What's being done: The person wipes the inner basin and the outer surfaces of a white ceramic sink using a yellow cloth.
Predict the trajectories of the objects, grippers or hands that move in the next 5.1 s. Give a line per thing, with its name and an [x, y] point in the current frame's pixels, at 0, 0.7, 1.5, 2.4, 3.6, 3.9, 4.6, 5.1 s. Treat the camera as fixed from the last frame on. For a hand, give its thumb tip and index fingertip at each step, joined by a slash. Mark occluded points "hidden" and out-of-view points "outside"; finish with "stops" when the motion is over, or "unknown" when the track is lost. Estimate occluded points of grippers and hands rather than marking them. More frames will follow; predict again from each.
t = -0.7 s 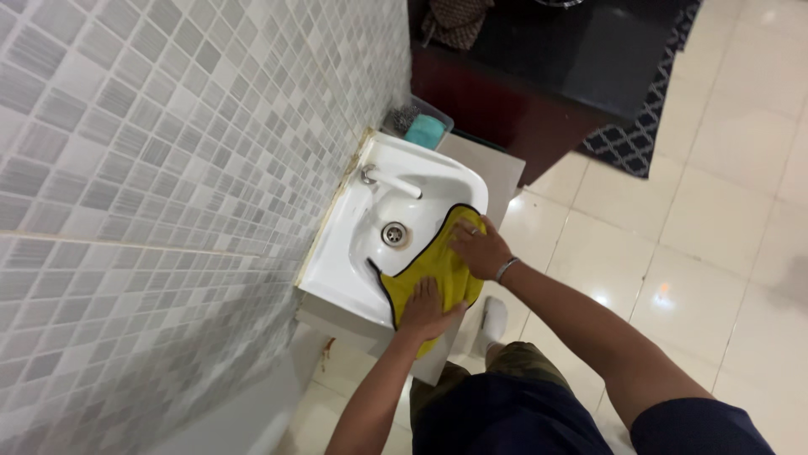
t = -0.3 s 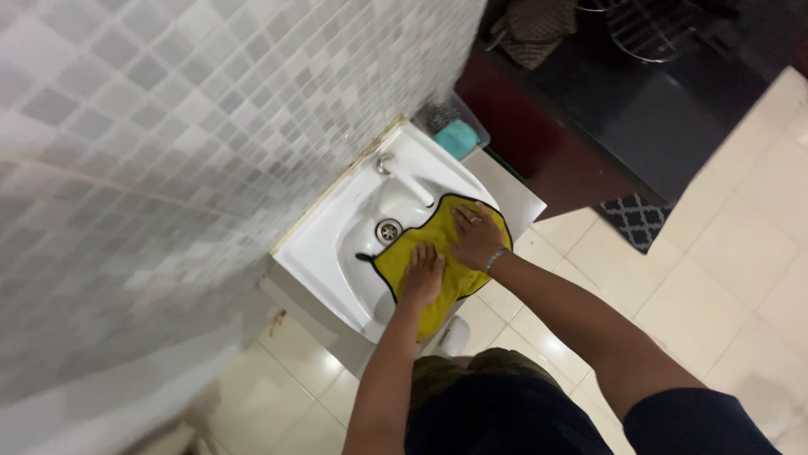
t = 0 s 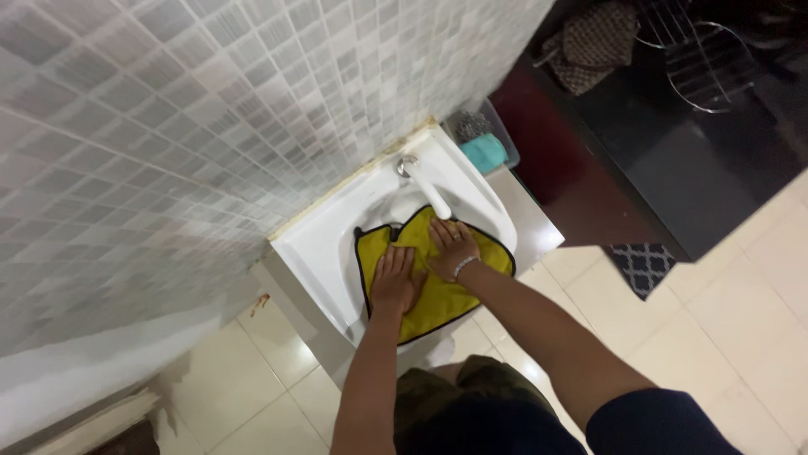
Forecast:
yellow cloth with black trim: [427, 272] [413, 269] [338, 278] [348, 278] [448, 216] [457, 236] [413, 323] [393, 343]
left hand: [427, 271]/[412, 247] [416, 271]/[401, 244] [340, 257]/[347, 221] [340, 258]/[356, 222] [462, 230]/[451, 221] [467, 261]/[456, 244] [383, 379]/[379, 346] [369, 351]/[359, 323]
right hand: [428, 259]/[432, 227] [419, 266]/[422, 233] [347, 290]/[351, 287] [368, 315]/[367, 309] [431, 199]/[418, 146] [464, 221]/[450, 170] [476, 327]/[448, 285] [412, 354]/[398, 320]

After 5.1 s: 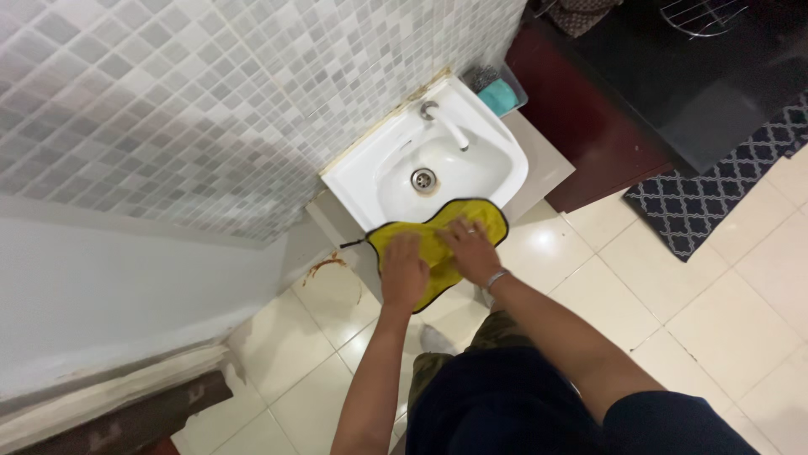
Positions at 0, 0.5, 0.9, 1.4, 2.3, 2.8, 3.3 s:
yellow cloth with black trim: [434, 250] [498, 197] [494, 206] [459, 238] [505, 188] [487, 204] [424, 236]
left hand: [414, 258]/[404, 231] [499, 220]/[481, 184] [493, 233]/[479, 210] [447, 263]/[441, 226] [502, 204]/[495, 186] [486, 229]/[470, 208] [403, 260]/[411, 222]
right hand: [452, 263]/[438, 231] [517, 178]/[507, 172] [519, 204]/[495, 189] [480, 239]/[456, 217] [541, 183]/[510, 166] [519, 205]/[490, 186] [442, 239]/[433, 220]

